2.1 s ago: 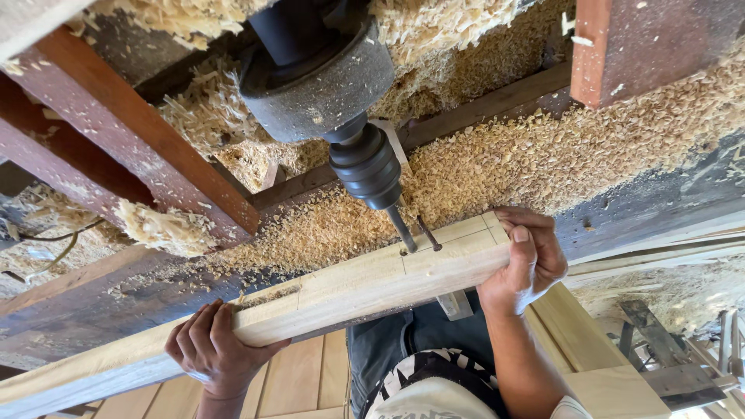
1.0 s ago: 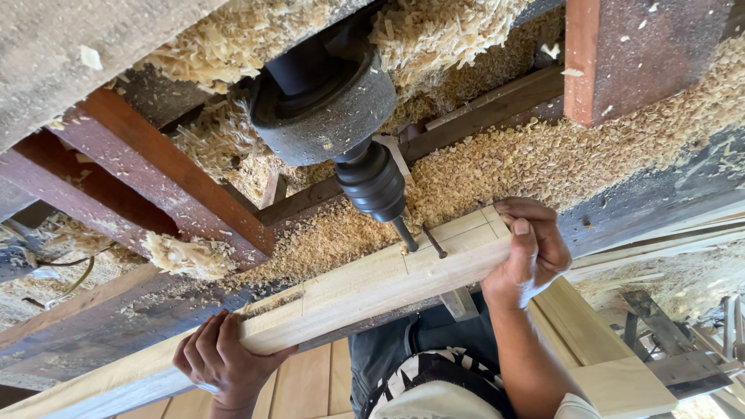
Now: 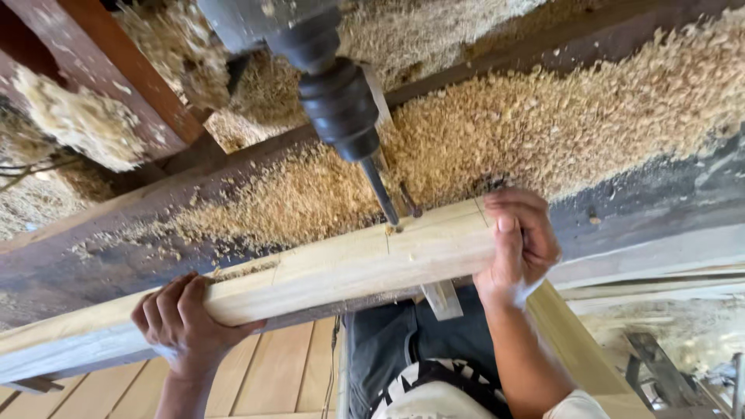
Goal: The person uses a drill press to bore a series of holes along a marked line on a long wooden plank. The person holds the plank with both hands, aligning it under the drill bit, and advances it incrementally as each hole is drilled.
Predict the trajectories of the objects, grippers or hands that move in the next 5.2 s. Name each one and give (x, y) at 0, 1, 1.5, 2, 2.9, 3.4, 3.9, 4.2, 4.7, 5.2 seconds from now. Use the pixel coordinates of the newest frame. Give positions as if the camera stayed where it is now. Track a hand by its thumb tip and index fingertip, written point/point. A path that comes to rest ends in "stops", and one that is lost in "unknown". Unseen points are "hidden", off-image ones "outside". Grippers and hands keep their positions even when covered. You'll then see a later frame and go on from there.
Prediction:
long pale wooden plank: (272, 287) (260, 277) (272, 292) (269, 289) (259, 284) (254, 277) (250, 271) (247, 269) (246, 271) (258, 292)
left hand: (265, 309)/(200, 283) (259, 305)/(192, 280) (272, 315)/(208, 290) (265, 316)/(201, 290) (257, 318)/(192, 291) (252, 313)/(186, 290) (250, 309)/(182, 284) (248, 306)/(181, 280) (247, 298)/(178, 274) (256, 309)/(190, 290)
right hand: (506, 214)/(495, 208) (518, 189)/(500, 182) (510, 224)/(510, 224) (504, 225)/(504, 230) (512, 215)/(507, 227) (510, 211)/(507, 218) (510, 199)/(506, 206) (514, 188)/(509, 200) (501, 181)/(502, 189) (492, 223)/(494, 224)

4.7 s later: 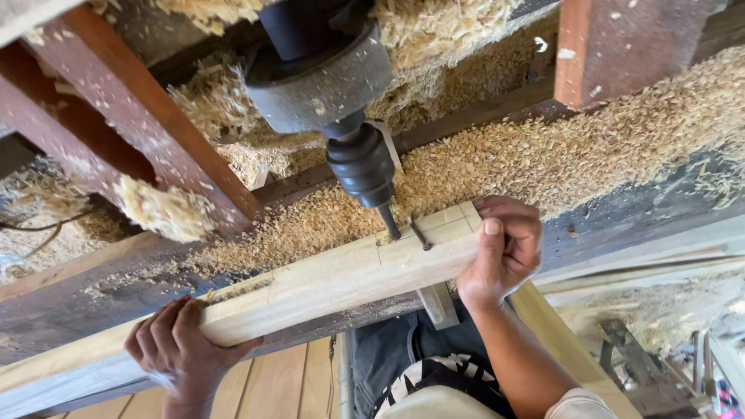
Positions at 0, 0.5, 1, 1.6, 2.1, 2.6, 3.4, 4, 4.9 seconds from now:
long pale wooden plank: (268, 303) (278, 319) (271, 307) (265, 310) (262, 306) (259, 304) (266, 310) (291, 294) (138, 329)
left hand: (261, 321)/(195, 303) (269, 330)/(206, 317) (265, 327)/(202, 308) (260, 331)/(197, 311) (259, 332)/(194, 314) (256, 332)/(189, 314) (254, 333)/(192, 311) (264, 325)/(209, 297) (249, 339)/(187, 311)
right hand: (491, 221)/(491, 225) (483, 252)/(484, 252) (484, 240)/(483, 240) (489, 238)/(489, 242) (492, 228)/(491, 233) (491, 217)/(489, 228) (472, 254)/(472, 254) (498, 259)/(495, 261) (113, 289)/(131, 295)

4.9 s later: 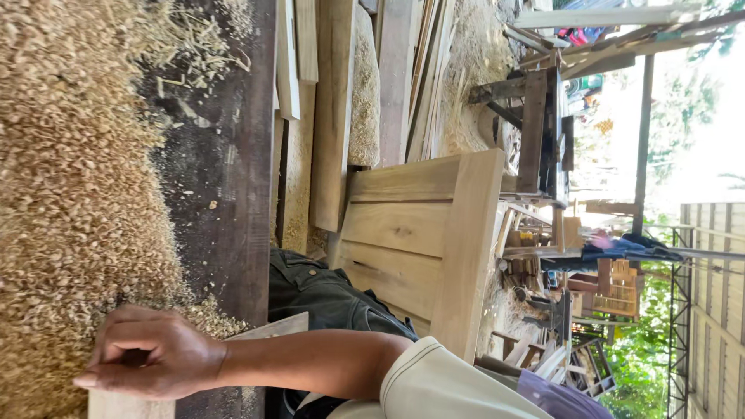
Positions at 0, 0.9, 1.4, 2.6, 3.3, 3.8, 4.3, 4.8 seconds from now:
long pale wooden plank: (130, 406) (257, 318) (235, 353) (236, 347) (234, 350) (227, 353) (225, 349) (221, 347)
left hand: (247, 375)/(179, 369) (272, 334)/(209, 323) (249, 367)/(178, 370) (243, 359)/(174, 361) (244, 365)/(177, 369) (242, 370)/(170, 373) (242, 369)/(163, 374) (228, 363)/(158, 367)
right hand: (87, 381)/(110, 378) (452, 194)/(452, 206) (423, 219)/(426, 227) (416, 227)/(420, 229) (412, 233)/(416, 235) (414, 229)/(415, 232) (408, 220)/(412, 225) (399, 218)/(402, 225)

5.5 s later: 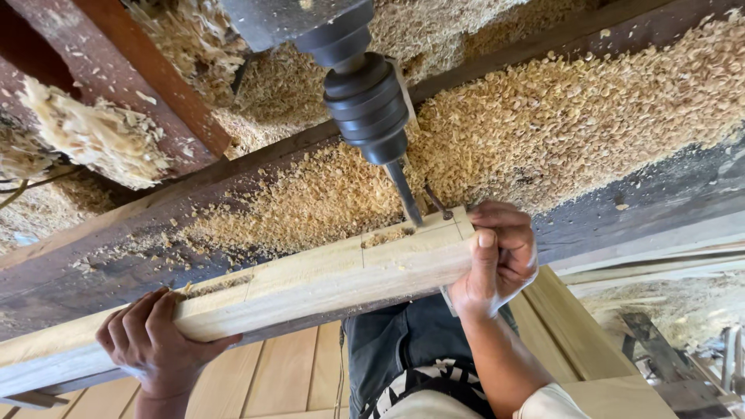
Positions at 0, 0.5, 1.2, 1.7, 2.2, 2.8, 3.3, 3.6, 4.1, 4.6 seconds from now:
long pale wooden plank: (249, 300) (236, 303) (233, 293) (254, 298) (257, 292) (247, 289) (238, 281) (232, 277) (243, 287) (250, 292)
left hand: (241, 320)/(172, 300) (235, 328)/(168, 309) (238, 326)/(158, 305) (312, 305)/(244, 270) (313, 306)/(246, 269) (313, 308)/(247, 268) (307, 308)/(237, 270) (303, 301)/(234, 264) (302, 300)/(232, 267) (309, 308)/(244, 272)
right hand: (484, 236)/(481, 239) (480, 231)/(477, 236) (492, 204)/(486, 218) (474, 226)/(470, 234) (463, 230)/(461, 237) (473, 228)/(468, 237) (477, 220)/(469, 230) (479, 208)/(470, 220) (469, 220)/(463, 232) (463, 239)/(457, 243)

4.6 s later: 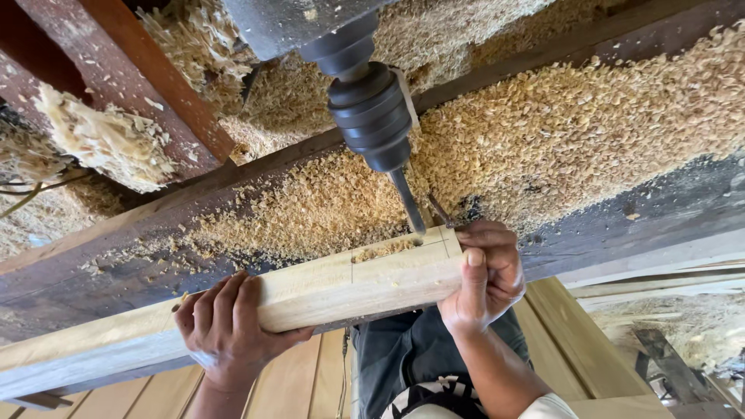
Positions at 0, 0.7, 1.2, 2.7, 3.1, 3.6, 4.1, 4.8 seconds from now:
long pale wooden plank: (258, 305) (255, 301) (250, 298) (239, 287) (251, 300) (253, 299) (252, 297) (247, 292)
left hand: (316, 320)/(253, 283) (316, 325)/(250, 288) (311, 321)/(245, 285) (303, 307)/(235, 268) (308, 316)/(246, 279) (308, 324)/(243, 285) (308, 322)/(245, 285) (305, 313)/(238, 278)
right hand: (473, 254)/(467, 258) (477, 250)/(468, 259) (479, 248)/(470, 258) (474, 231)/(466, 243) (471, 252)/(462, 256) (465, 252)/(457, 261) stops

